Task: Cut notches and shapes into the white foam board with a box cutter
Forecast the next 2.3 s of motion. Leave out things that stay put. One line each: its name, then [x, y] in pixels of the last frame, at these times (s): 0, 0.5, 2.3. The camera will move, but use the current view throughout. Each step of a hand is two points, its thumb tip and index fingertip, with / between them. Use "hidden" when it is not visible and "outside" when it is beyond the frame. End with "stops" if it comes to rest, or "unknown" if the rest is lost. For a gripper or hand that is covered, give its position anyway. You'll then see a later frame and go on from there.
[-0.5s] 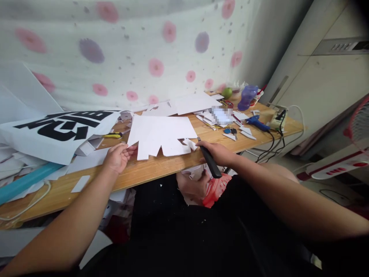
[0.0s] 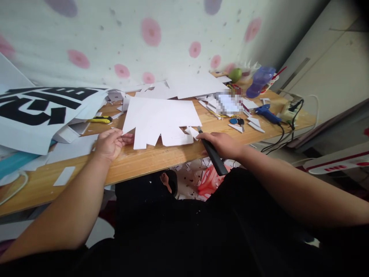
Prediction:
large black box cutter: [212, 153] [209, 156] [190, 150]
right hand: [202, 151]/[196, 139] [199, 152]/[194, 140] [185, 151]/[171, 142]

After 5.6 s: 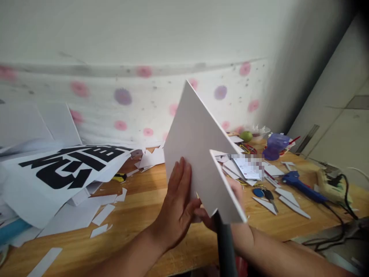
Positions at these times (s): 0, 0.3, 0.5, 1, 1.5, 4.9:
notched white foam board: [196, 154] [198, 191] [199, 197] [191, 204] [176, 208] [173, 203]
large black box cutter: [224, 242] [280, 207] [281, 193] [265, 191] [286, 201] [265, 174]
left hand: [198, 200]/[192, 168] [217, 222]/[221, 191] [220, 234]/[224, 208] [200, 236]/[202, 224] outside/[215, 240] [180, 260]/[195, 237]
right hand: [196, 211]/[211, 182] [229, 189]/[209, 174] [248, 184]/[216, 185] [231, 195]/[230, 191] [247, 189]/[254, 186] [233, 172]/[232, 171]

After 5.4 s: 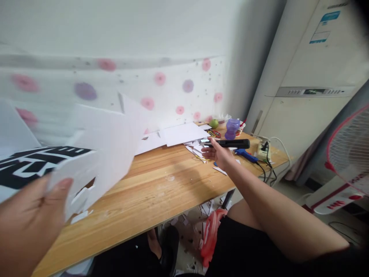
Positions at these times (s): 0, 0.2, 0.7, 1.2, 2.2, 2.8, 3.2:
notched white foam board: [149, 179] [150, 178] [150, 172] [173, 184] [158, 181] [163, 187] [165, 182]
large black box cutter: [229, 144] [222, 145] [218, 151] [214, 145] [198, 224] [203, 225] [205, 223]
right hand: [208, 138]/[206, 139] [201, 141]/[201, 139] [198, 149]/[199, 146] [196, 148]/[198, 145] [190, 212]/[177, 214] [191, 205]/[182, 204] [188, 214]/[182, 201]

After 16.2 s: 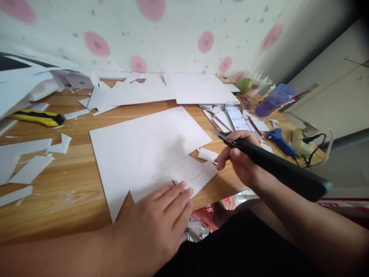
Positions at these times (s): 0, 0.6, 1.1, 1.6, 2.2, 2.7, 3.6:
large black box cutter: [268, 162] [219, 149] [189, 158] [176, 172] [169, 178] [166, 182] [171, 190]
left hand: [192, 230]/[193, 207] [177, 216]/[183, 197] [177, 210]/[182, 200] [178, 206]/[183, 201] [177, 208]/[183, 200] [177, 209]/[182, 201] [177, 209]/[185, 197]
right hand: [230, 151]/[228, 141] [184, 157]/[184, 143] [159, 157]/[157, 147] [153, 162]/[147, 153] [152, 166]/[143, 156] [152, 168]/[140, 159] [157, 175]/[151, 171]

